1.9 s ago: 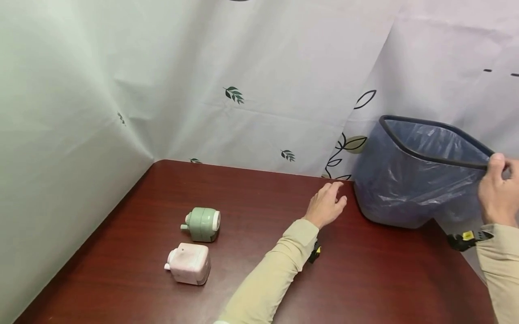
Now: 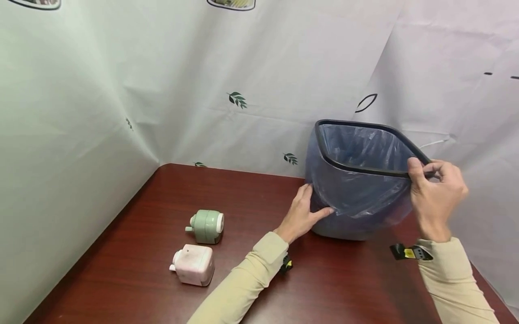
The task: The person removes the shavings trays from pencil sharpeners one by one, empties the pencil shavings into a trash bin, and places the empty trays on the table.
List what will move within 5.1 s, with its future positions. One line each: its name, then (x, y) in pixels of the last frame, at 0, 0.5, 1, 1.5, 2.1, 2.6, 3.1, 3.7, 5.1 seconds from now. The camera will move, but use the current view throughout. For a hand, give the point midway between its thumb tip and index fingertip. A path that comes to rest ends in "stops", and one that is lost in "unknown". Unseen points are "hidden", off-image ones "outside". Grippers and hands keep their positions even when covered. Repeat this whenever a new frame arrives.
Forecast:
blue trash bin with plastic liner: (363, 180) (337, 176) (317, 172) (307, 167) stops
pink pencil sharpener: (194, 265) (194, 265) (194, 265) (194, 265) (194, 265) (194, 265) (194, 265) (194, 265) (216, 258)
left hand: (322, 196) (297, 191) (279, 186) (269, 181) unknown
right hand: (417, 167) (380, 170) (353, 166) (340, 159) (337, 155) (339, 154) (350, 161) (315, 183) (224, 268)

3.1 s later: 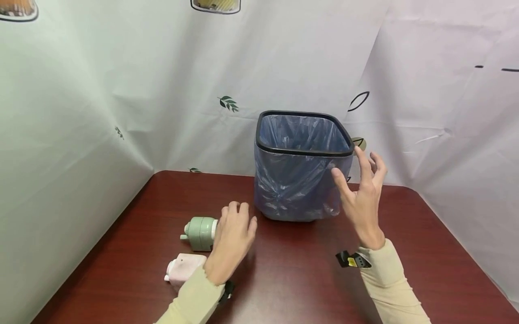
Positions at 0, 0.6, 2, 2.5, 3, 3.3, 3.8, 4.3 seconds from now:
pink pencil sharpener: (185, 270) (185, 270) (215, 267) (216, 268) (220, 270) stops
left hand: (246, 217) (206, 249) (208, 271) (211, 269) (215, 272) (219, 267) stops
right hand: (343, 160) (309, 184) (224, 275) (220, 280) (221, 285) (224, 279) stops

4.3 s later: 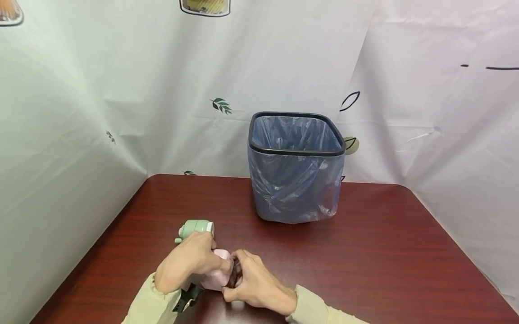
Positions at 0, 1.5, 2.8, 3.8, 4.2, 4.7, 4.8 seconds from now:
pink pencil sharpener: (214, 272) (204, 268) (198, 270) (197, 272) (187, 274) stops
clear shavings tray: (234, 274) (229, 274) (235, 264) (248, 254) (254, 251) (261, 243) (262, 242)
left hand: (212, 268) (199, 264) (188, 272) (193, 258) (205, 221) (242, 180) (244, 177)
right hand: (222, 283) (228, 279) (236, 267) (252, 257) (258, 253) (265, 244) (265, 243)

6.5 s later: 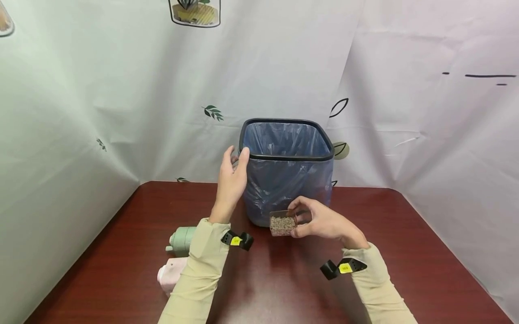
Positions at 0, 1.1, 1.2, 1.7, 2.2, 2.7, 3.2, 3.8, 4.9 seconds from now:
clear shavings tray: (283, 223) (292, 216) (294, 215) (302, 212) (303, 208) (298, 206) (301, 200) (301, 192) (302, 175)
left hand: (234, 146) (241, 138) stops
right hand: (287, 224) (298, 218) (299, 217) (308, 214) (307, 209) (304, 208) (308, 201) (310, 192) (310, 174)

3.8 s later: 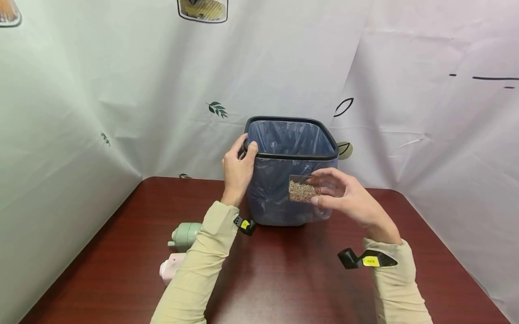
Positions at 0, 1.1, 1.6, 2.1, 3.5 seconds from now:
clear shavings tray: (303, 189) (304, 172) (304, 163) (306, 158) (302, 136)
right hand: (312, 190) (313, 171) (311, 161) (314, 155) (309, 134)

